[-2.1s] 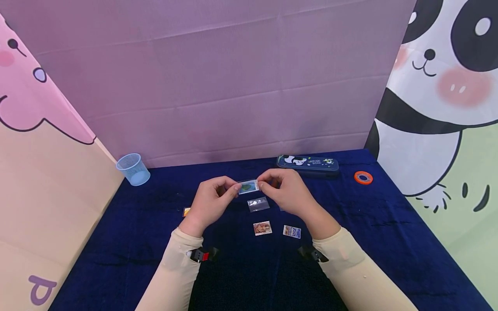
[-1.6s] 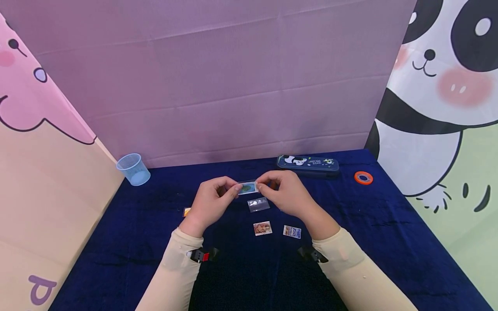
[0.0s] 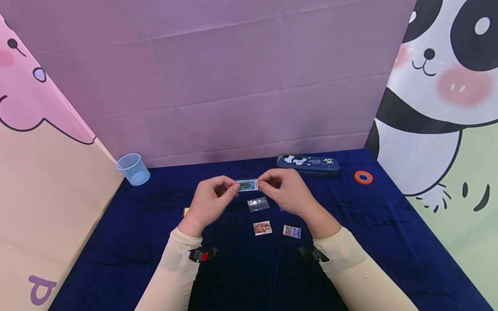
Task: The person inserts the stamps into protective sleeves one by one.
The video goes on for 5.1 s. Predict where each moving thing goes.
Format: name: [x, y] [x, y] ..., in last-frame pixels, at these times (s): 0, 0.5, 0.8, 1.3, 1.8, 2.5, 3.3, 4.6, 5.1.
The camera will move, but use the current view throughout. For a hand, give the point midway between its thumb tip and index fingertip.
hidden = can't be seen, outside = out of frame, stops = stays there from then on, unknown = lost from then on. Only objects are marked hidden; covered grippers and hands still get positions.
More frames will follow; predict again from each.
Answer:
green stamp in clear sleeve: [247, 185] [247, 185] [246, 185] [248, 186] [247, 187] [235, 176] [228, 183] [229, 206] [227, 207]
left hand: [249, 186] [249, 187] [249, 187] [250, 186] [249, 185] [238, 178] [232, 182] [233, 202] [231, 203]
right hand: [267, 183] [267, 182] [267, 182] [268, 183] [268, 184] [275, 179] [277, 192] [273, 222] [276, 222]

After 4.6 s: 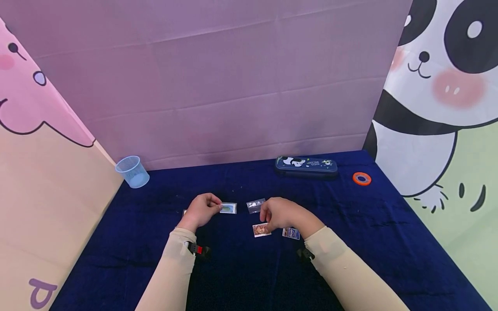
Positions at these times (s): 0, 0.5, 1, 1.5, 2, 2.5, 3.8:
orange-brown picture stamp: [261, 230] [262, 229] [265, 219] [272, 204] [281, 189] [291, 175] [298, 167]
left hand: [232, 204] [231, 204] [230, 204] [230, 204] [239, 202] [258, 203] [262, 191]
right hand: [273, 223] [275, 223] [278, 214] [286, 201] [294, 186] [303, 171] [310, 164]

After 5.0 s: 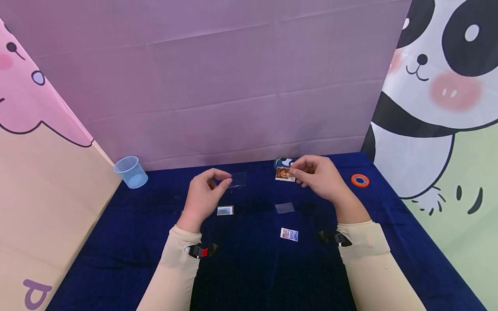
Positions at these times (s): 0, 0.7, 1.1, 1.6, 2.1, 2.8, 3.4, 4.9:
orange-brown picture stamp: [286, 175] [282, 173] [276, 174] [270, 175] [265, 177] [263, 181] [262, 182] [261, 186]
right hand: [299, 170] [294, 169] [290, 170] [284, 171] [280, 174] [277, 177] [276, 179] [274, 181]

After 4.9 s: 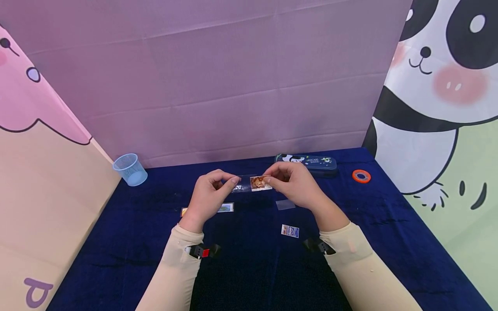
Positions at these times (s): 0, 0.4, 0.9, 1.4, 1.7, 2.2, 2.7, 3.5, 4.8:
orange-brown picture stamp: [261, 183] [260, 183] [257, 185] [256, 183] stops

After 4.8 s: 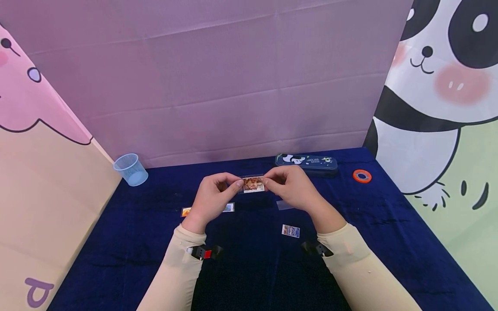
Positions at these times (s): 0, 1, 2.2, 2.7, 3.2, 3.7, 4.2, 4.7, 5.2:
right hand: [272, 181] [272, 180] [272, 181] [273, 182] [273, 181] [272, 181] [273, 179] [278, 174] [287, 185]

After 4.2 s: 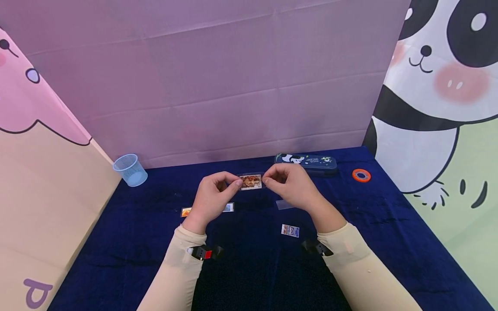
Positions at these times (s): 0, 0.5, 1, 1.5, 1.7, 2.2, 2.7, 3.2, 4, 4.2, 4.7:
orange-brown picture stamp: [251, 181] [250, 182] [250, 184] [250, 189] [252, 191] [255, 199] [255, 203] stops
clear plastic sleeve: [251, 181] [251, 182] [251, 184] [251, 189] [252, 191] [256, 199] [256, 203] stops
blue and purple stamp: [290, 231] [290, 231] [290, 231] [290, 231] [290, 231] [291, 231] [291, 231] [291, 231] [293, 231] [292, 232] [298, 222]
left hand: [251, 182] [252, 182] [251, 184] [252, 188] [254, 189] [257, 196] [258, 201] stops
right hand: [273, 179] [277, 174] [286, 184] [298, 210] [302, 219] [305, 227] [305, 230] [306, 232] [308, 230] [307, 228] [314, 221]

